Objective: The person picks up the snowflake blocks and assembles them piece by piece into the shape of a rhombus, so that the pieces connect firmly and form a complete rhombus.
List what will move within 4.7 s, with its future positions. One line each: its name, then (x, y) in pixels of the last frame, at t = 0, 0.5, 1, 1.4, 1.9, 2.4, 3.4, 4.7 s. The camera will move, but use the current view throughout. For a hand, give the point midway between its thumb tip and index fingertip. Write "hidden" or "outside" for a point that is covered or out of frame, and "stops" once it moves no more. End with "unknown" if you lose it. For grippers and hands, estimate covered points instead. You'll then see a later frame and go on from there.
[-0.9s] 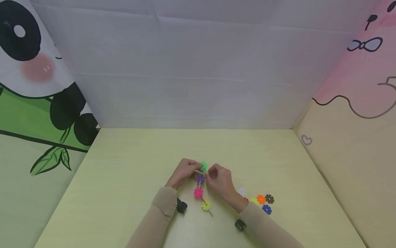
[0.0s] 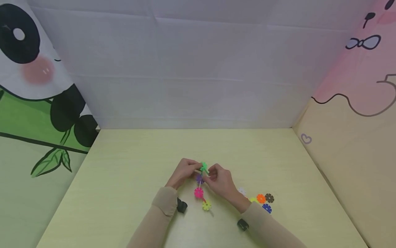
right hand: (200, 174) (199, 176) (198, 175) (204, 178) (227, 180) (244, 181) (264, 196) (265, 196)

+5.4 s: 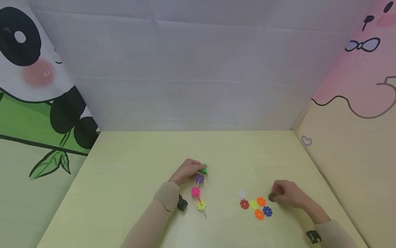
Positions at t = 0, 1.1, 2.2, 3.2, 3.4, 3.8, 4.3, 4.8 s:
brown snowflake block: (272, 197) (215, 182) (211, 180) stops
right hand: (267, 195) (211, 180) (206, 180) stops

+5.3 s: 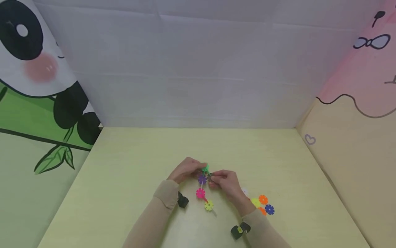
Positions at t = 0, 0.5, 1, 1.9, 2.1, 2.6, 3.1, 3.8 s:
multicolored snowflake block chain: (202, 180) (204, 182) (204, 183) (204, 185) (206, 186) (209, 185) (212, 178) (211, 176)
green snowflake block: (207, 172) (207, 173) (205, 175) (199, 179) (201, 181) (202, 183) (203, 175) (203, 175)
orange snowflake block: (264, 199) (264, 199) (264, 199) (264, 199) (264, 199) (264, 199) (264, 199) (264, 189)
left hand: (200, 168) (201, 168) (199, 169) (196, 175) (197, 176) (198, 178) (199, 172) (197, 172)
right hand: (206, 176) (207, 176) (206, 174) (199, 173) (199, 173) (215, 169) (244, 175) (256, 190)

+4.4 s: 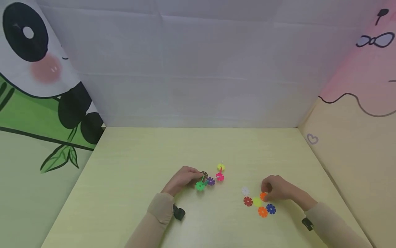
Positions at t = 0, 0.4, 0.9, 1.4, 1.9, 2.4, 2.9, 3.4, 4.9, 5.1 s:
multicolored snowflake block chain: (211, 181) (211, 181) (212, 181) (211, 181) (210, 181) (209, 183) (203, 186) stops
orange snowflake block: (264, 196) (265, 196) (264, 190) (229, 164) (209, 167) (208, 170) (206, 173) (206, 174) stops
right hand: (257, 195) (257, 196) (257, 189) (225, 164) (205, 166) (205, 169) (202, 174) stops

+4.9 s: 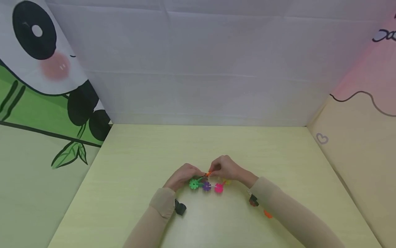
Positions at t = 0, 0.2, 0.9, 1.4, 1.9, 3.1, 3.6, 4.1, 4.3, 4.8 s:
green snowflake block: (200, 179) (201, 180) (206, 186) (204, 185) (202, 183) stops
blue snowflake block: (277, 210) (277, 210) (277, 210) (277, 210) (277, 210) (277, 207) (264, 183) (235, 167) (226, 166) (216, 169)
right hand: (204, 175) (205, 174) (209, 170) (238, 177) (263, 198) (272, 206) (259, 182) (231, 166) (222, 164) (212, 167)

